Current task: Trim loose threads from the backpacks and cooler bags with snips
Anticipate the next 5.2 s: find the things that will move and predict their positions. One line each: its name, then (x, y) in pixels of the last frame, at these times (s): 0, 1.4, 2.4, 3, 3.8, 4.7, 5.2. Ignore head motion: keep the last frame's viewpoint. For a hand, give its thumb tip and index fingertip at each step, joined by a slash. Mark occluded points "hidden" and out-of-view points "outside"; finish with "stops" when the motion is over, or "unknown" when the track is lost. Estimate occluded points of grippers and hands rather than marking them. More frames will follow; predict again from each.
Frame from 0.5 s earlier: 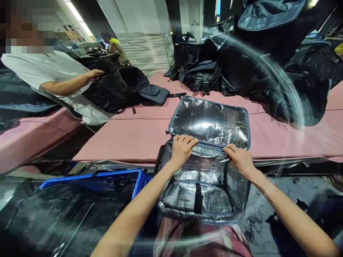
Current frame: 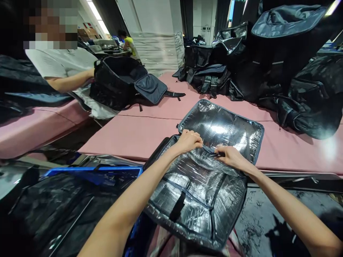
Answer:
small black thread snips: (219, 153) hidden hidden hidden hidden hidden (209, 142)
left hand: (202, 145)/(200, 148) (205, 143)/(201, 147) (214, 164)/(213, 164) (203, 151)/(201, 150) (202, 162)/(202, 165) (193, 146)/(195, 147) (189, 145)/(191, 150)
right hand: (216, 157)/(217, 158) (218, 150)/(219, 150) (228, 154)/(226, 155) (218, 150)/(216, 148) (220, 152)/(218, 149) (205, 142)/(202, 140) (210, 142)/(209, 141)

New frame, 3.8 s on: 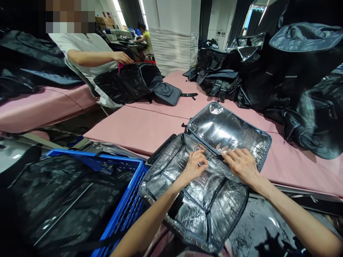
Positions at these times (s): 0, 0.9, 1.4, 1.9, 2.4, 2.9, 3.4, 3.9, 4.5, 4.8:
camouflage cooler backpack with foil lining: (205, 175) (204, 174) (206, 171) (210, 170) stops
small black thread snips: hidden hidden (216, 146) (211, 152) (210, 149) (233, 151) (235, 164) (238, 178) (226, 167) (228, 166)
left hand: (207, 165)/(206, 168) (199, 147)/(201, 149) (196, 146)/(197, 151) (199, 144)/(200, 144) (200, 143)/(199, 146) (201, 145)/(202, 147) (213, 165)/(217, 165) (218, 162)/(216, 165) (217, 159)/(218, 162) (211, 155)/(213, 157)
right hand: (227, 157)/(224, 154) (213, 146)/(210, 143) (218, 147)/(216, 145) (214, 154)/(214, 153) (212, 148)/(211, 146) (226, 154)/(225, 148) (238, 182)/(229, 176) (242, 180)/(234, 172) (229, 168)/(229, 168) (228, 165)/(228, 165)

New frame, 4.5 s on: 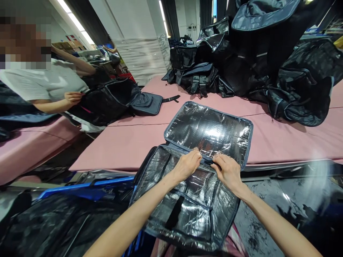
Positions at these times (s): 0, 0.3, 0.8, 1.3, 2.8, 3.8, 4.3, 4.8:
small black thread snips: (211, 163) (211, 162) (202, 158) (200, 161) hidden hidden hidden hidden
left hand: (199, 158)/(201, 161) (192, 155)/(195, 157) (193, 158)/(196, 162) (189, 150)/(191, 146) (200, 145)/(199, 148) (200, 146)/(199, 149) (200, 145)/(199, 148) (209, 153)/(204, 155)
right hand: (213, 164)/(214, 163) (211, 161)/(212, 161) (206, 158)/(207, 158) (210, 155)/(203, 155) (213, 148)/(212, 147) (213, 150)/(213, 149) (213, 149)/(214, 150) (220, 151)/(217, 150)

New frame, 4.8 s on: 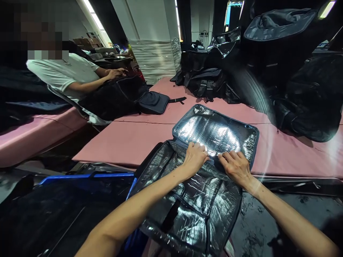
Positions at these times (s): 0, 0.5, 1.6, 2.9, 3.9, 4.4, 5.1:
small black thread snips: hidden hidden hidden (215, 161) (215, 164) (223, 166) (220, 167)
left hand: (211, 158)/(205, 159) (211, 161)/(207, 163) (190, 141)/(189, 144) (203, 159)/(201, 166) (203, 162)/(202, 163) (206, 159)/(207, 163) (205, 157)/(208, 160)
right hand: (222, 158)/(220, 156) (220, 161)/(218, 159) (204, 148)/(203, 147) (218, 163)/(218, 158) (218, 165)/(217, 163) (226, 165)/(224, 164) (222, 165)/(223, 167)

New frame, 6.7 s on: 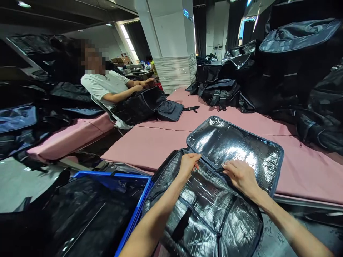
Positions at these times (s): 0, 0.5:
small black thread snips: (221, 170) (281, 157)
left hand: (202, 154)/(200, 159) (189, 140)/(187, 139)
right hand: (224, 171)/(224, 171) (280, 158)/(282, 156)

